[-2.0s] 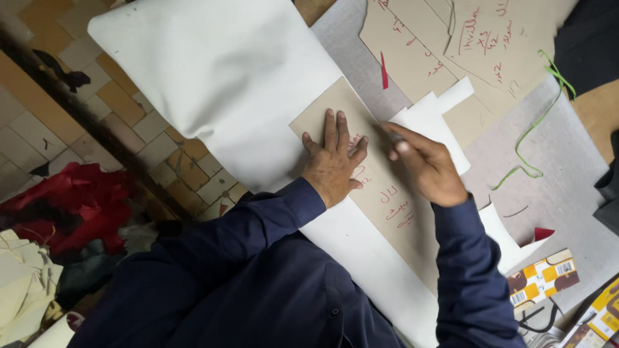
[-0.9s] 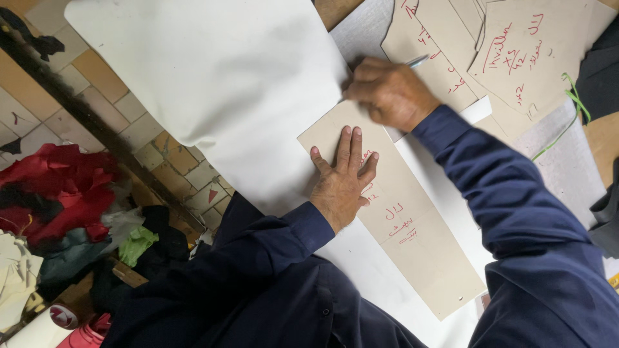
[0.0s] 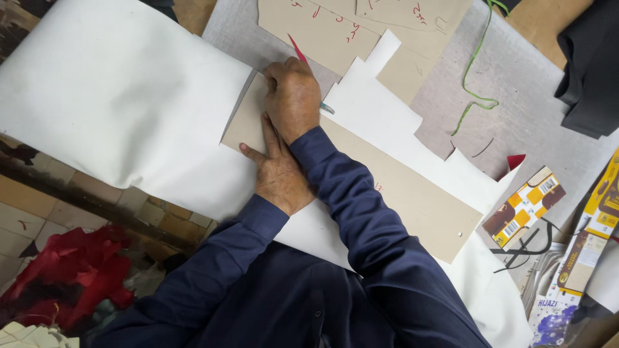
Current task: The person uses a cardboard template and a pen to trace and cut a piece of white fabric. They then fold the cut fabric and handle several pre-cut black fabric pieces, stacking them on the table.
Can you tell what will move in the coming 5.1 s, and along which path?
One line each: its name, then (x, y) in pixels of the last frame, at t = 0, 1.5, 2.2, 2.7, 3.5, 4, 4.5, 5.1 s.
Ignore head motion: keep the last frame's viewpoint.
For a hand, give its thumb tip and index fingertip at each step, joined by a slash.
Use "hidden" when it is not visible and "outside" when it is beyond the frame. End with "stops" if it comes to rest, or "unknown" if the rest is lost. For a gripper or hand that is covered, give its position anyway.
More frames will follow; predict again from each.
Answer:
long cardboard template with Magnum print on one side: (363, 166) (331, 172) (336, 172) (339, 176) (340, 170) (358, 180) (353, 181) (353, 177)
teal pen-like cutter: (324, 106) (472, 207) (481, 227) (453, 275) (454, 259) (424, 229) (276, 188) (328, 216)
left hand: (331, 179)/(302, 122) (318, 188)/(277, 118) (433, 225)/(459, 218) (429, 225)/(460, 216) (426, 216)/(450, 211) (253, 127)/(300, 118) (240, 127)/(314, 126) (252, 125)/(317, 130)
right hand: (274, 79)/(269, 78) (467, 208)/(468, 208) (470, 223)/(479, 218) (445, 270)/(450, 263) (442, 255)/(458, 245) (409, 228)/(418, 216) (226, 157)/(223, 147) (284, 197)/(280, 178)

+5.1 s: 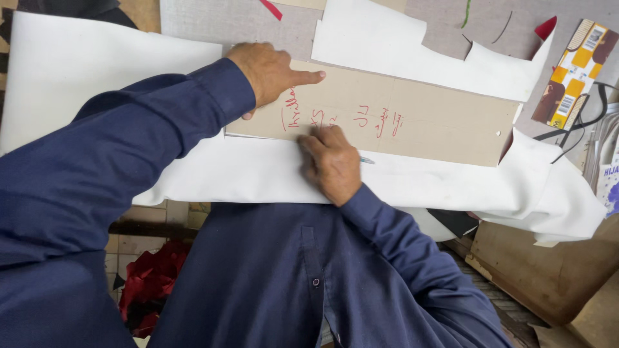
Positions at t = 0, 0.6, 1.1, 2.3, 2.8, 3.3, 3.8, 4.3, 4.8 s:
long cardboard template with Magnum print on one side: (375, 113) (349, 106) (358, 117) (354, 116) (355, 114) (361, 117) (363, 113) (365, 110) (358, 111)
teal pen-like cutter: (364, 159) (435, 174) (554, 194) (486, 177) (484, 178) (491, 187) (526, 152) stops
left hand: (255, 98)/(322, 77) (371, 130)/(417, 115) (367, 122)/(418, 117) (373, 124)/(416, 119) (377, 123)/(420, 117) (345, 141)/(378, 100) (306, 130)/(261, 79) (309, 147)/(319, 58) (313, 135)/(328, 59)
right hand: (313, 157)/(303, 140) (399, 165)/(391, 153) (516, 181)/(513, 172) (494, 176)/(502, 165) (492, 180)/(497, 170) (495, 186)/(497, 177) (482, 131)/(525, 116) (494, 135)/(514, 121) (500, 138)/(516, 127)

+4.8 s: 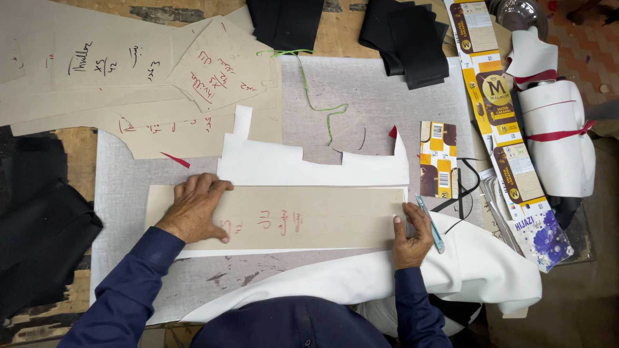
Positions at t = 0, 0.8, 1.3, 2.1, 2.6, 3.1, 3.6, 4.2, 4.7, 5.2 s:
long cardboard template with Magnum print on one side: (275, 218) (251, 205) (152, 103) (180, 119) stops
rectangular white fabric strip: (261, 252) (261, 252) (261, 252) (326, 229) (337, 212) (311, 159) (301, 87) (294, 34) stops
notched white fabric offcut: (309, 171) (309, 171) (309, 171) (309, 171) (309, 171) (309, 171) (309, 171) (309, 171) (307, 172) (282, 178)
left hand: (227, 246)/(232, 187) (216, 189)/(221, 176) (133, 126)/(153, 115) (290, 265)/(296, 257) (321, 247)/(324, 232) (293, 218)/(261, 183) (281, 211)/(265, 186) (283, 213)/(267, 191) (241, 182)/(212, 159) (241, 168)/(227, 150)
right hand: (396, 217)/(405, 205) (389, 217)/(398, 205) (377, 214)/(392, 201) (398, 201)/(410, 184) (337, 277)/(349, 198) (342, 118)/(317, 120) outside (303, 50)/(295, 22) (377, 172)/(404, 151) (320, 218)/(318, 210)

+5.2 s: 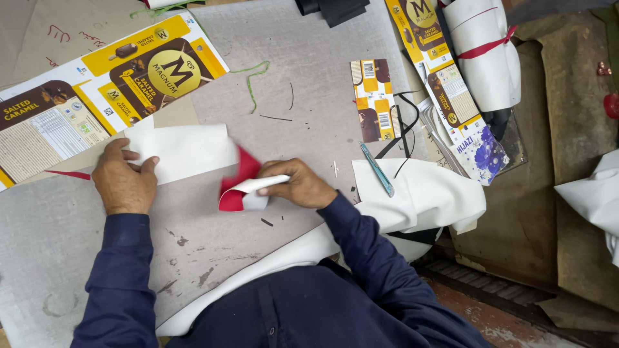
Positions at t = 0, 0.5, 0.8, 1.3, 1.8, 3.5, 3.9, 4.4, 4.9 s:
long cardboard template with Magnum print on one side: (82, 104) (82, 104) (82, 104) (82, 104) (82, 104) (82, 104) (82, 104) (82, 104) (52, 115)
teal pen-like cutter: (377, 169) (377, 169) (377, 169) (377, 169) (376, 171) (423, 127) stops
large white fabric sheet with red reverse: (314, 246) (314, 246) (314, 246) (340, 232) (335, 237) (189, 242) (193, 234) (174, 239) (174, 239)
notched white fabric offcut: (208, 159) (201, 174) (325, 195) (409, 293) hidden hidden hidden hidden hidden
left hand: (155, 160)/(131, 143) (192, 166)/(200, 148) (237, 230)/(236, 201) (239, 289)/(234, 289) (236, 272)/(229, 271) unknown
right hand: (261, 192)/(257, 184) (192, 179)/(182, 139) (321, 191)/(309, 171) (405, 287)/(405, 274) (369, 199)/(391, 175) (328, 126)/(335, 105) (354, 177)/(371, 159) (305, 133)/(313, 116) (167, 71)/(194, 6)

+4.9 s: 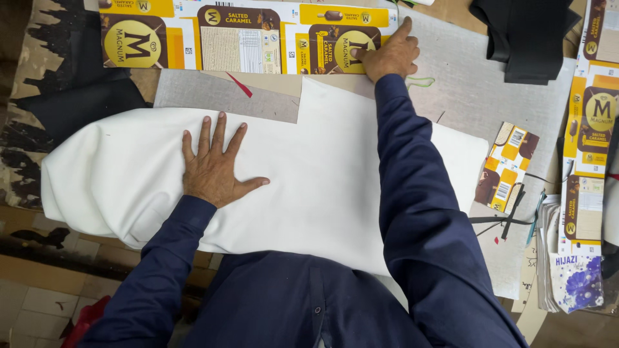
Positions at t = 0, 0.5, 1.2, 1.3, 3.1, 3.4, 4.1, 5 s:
long cardboard template with Magnum print on one side: (247, 37) (330, 62) (467, 151) stops
large white fabric sheet with red reverse: (280, 184) (280, 184) (326, 189) (323, 197) (278, 209) (275, 205) (303, 211) (199, 310)
left hand: (269, 183)/(243, 125) (266, 190)/(237, 124) (287, 156)/(279, 137) (308, 152)/(302, 115) (157, 101)/(162, 88) (151, 131)/(124, 111) (351, 119)/(334, 111) (111, 113)/(100, 100)
right hand: (355, 50)/(414, 10) (479, 116)/(481, 113) (430, 294)/(462, 289) (383, 276)/(401, 262) (443, 196)/(462, 165) (408, 282)/(432, 276) outside/(357, 322) outside/(396, 344)

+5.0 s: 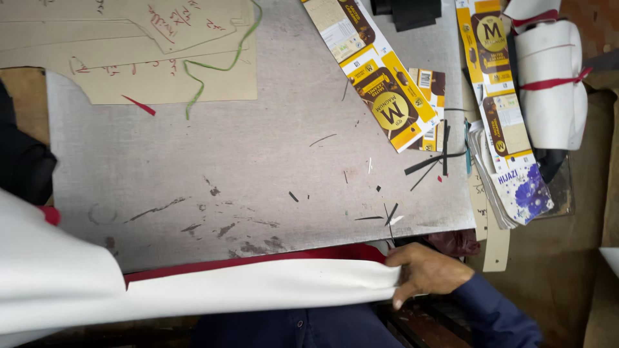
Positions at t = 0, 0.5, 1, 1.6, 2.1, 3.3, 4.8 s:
long cardboard template with Magnum print on one side: (363, 58) (363, 58) (373, 64) (374, 47) (260, 169) (275, 155) (286, 153)
large white fabric sheet with red reverse: (164, 290) (212, 185) (223, 180) (226, 202) stops
right hand: (392, 301)/(384, 279) (373, 136)/(387, 117) (406, 114)/(437, 90) (454, 101)/(452, 90) (382, 159)/(383, 143) (392, 173)/(406, 148) (409, 181)/(413, 174)

